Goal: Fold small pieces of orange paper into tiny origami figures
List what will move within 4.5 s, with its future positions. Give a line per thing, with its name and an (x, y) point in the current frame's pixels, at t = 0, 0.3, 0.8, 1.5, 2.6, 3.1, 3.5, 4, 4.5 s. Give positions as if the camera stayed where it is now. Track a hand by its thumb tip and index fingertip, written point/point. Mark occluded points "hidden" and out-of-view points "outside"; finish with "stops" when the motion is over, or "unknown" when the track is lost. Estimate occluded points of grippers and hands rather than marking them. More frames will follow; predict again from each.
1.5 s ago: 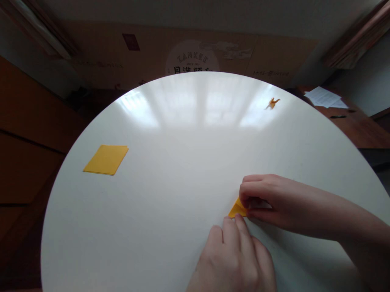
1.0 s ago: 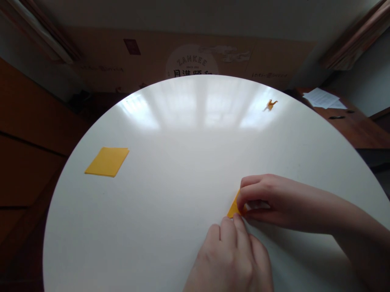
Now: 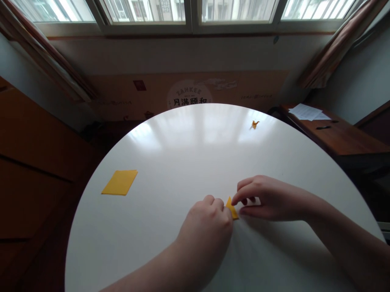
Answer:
small folded orange paper: (232, 209) (234, 205) (239, 199) (228, 202) (259, 181) (231, 188) (217, 184) (226, 183) (226, 193)
left hand: (220, 220)/(221, 228) (224, 213)/(228, 220) (224, 198)/(229, 205) (226, 201)/(234, 208) (216, 199)/(218, 203) (231, 197)/(229, 191) (212, 186)/(213, 195) (229, 193)/(232, 196) (223, 189)/(222, 191)
right hand: (245, 210)/(234, 210) (240, 192)/(234, 194) (241, 196)/(235, 194) (237, 202)/(238, 205) (259, 175)/(261, 179) (238, 183)/(238, 183) (230, 184)/(225, 189) (229, 185)/(225, 190) (225, 191)/(226, 198)

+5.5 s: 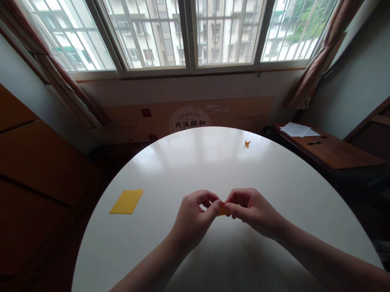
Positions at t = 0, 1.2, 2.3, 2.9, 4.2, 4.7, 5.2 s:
small folded orange paper: (222, 209) (229, 216) (228, 216) (224, 208) (222, 213) (219, 209) (223, 210)
left hand: (221, 202)/(222, 207) (226, 212)/(232, 216) (224, 212)/(229, 213) (219, 203)/(218, 207) (219, 211)/(219, 213) (217, 211)/(218, 214) (212, 211)/(213, 213)
right hand: (221, 206)/(225, 214) (230, 212)/(233, 214) (227, 213)/(233, 218) (236, 214)/(237, 215) (221, 210)/(220, 211) (221, 212)/(220, 214) (225, 206)/(225, 210)

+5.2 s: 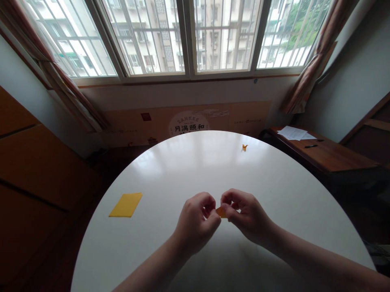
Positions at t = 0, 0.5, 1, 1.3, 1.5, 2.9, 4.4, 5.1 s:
small folded orange paper: (222, 212) (229, 195) (224, 202) (212, 189) (213, 189) (225, 197) (226, 199) (224, 197)
left hand: (212, 213)/(213, 215) (208, 204)/(209, 208) (218, 200)/(218, 207) (209, 188)/(208, 197) (211, 190)/(209, 198) (225, 208)/(225, 214) (229, 207)/(226, 208) (218, 197)/(221, 202)
right hand: (224, 208)/(224, 212) (231, 189)/(231, 192) (223, 193)/(221, 194) (224, 200)/(218, 179) (223, 199)/(217, 179) (228, 199)/(225, 202) (231, 194)/(225, 197) (228, 193)/(220, 197)

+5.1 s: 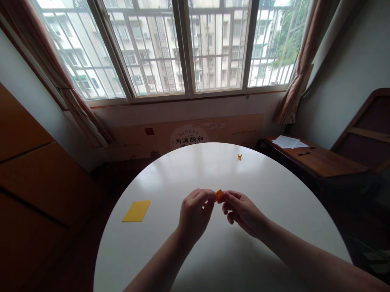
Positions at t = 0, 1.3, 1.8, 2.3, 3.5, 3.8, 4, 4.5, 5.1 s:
small folded orange paper: (220, 196) (225, 193) (225, 194) (224, 191) (224, 197) (226, 199) (228, 199) (228, 201) (225, 199)
left hand: (215, 197)/(217, 200) (219, 210)/(229, 194) (220, 208)/(229, 194) (224, 198)/(222, 192) (221, 197)/(221, 196) (222, 198)/(224, 199) (223, 200)/(225, 199) (225, 200)/(225, 200) (223, 197)/(223, 196)
right hand: (223, 193)/(217, 198) (230, 188)/(223, 189) (229, 190)/(223, 191) (228, 188)/(223, 187) (224, 200)/(220, 198) (228, 202)/(225, 197) (230, 201)/(228, 195) (228, 202)/(224, 194) (226, 203)/(225, 200)

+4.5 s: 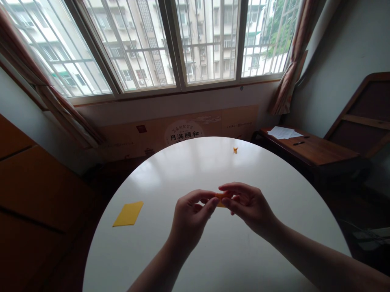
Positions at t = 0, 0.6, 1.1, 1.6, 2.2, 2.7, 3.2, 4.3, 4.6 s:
right hand: (222, 201)/(218, 192) (220, 202)/(219, 198) (222, 198)/(219, 196) (221, 199)/(219, 196) (221, 201)/(218, 199) (224, 193)/(220, 194) (222, 201)/(220, 196) (224, 201)/(223, 200) (221, 204)/(220, 200)

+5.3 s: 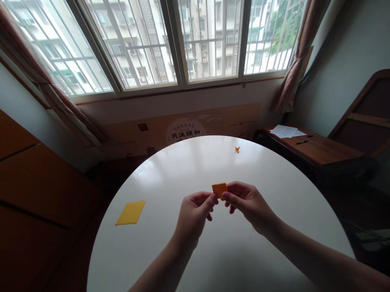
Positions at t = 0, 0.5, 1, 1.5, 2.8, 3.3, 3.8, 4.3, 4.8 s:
small folded orange paper: (219, 191) (217, 195) (218, 196) (220, 198) (222, 198) (220, 200) (217, 195) (220, 196) (221, 195)
left hand: (220, 194)/(221, 201) (216, 192)/(216, 193) (217, 195)/(219, 194) (216, 197)/(218, 199) (218, 198)/(218, 199) (218, 196)/(217, 198) (216, 192)/(212, 193) (216, 195)/(215, 197) (217, 196)/(215, 197)
right hand: (221, 197)/(219, 193) (217, 201)/(215, 202) (221, 197)/(220, 198) (224, 199)/(222, 194) (220, 202)/(219, 198) (221, 198)/(220, 202) (219, 204)/(215, 195) (225, 202)/(228, 198) (226, 202)/(228, 198)

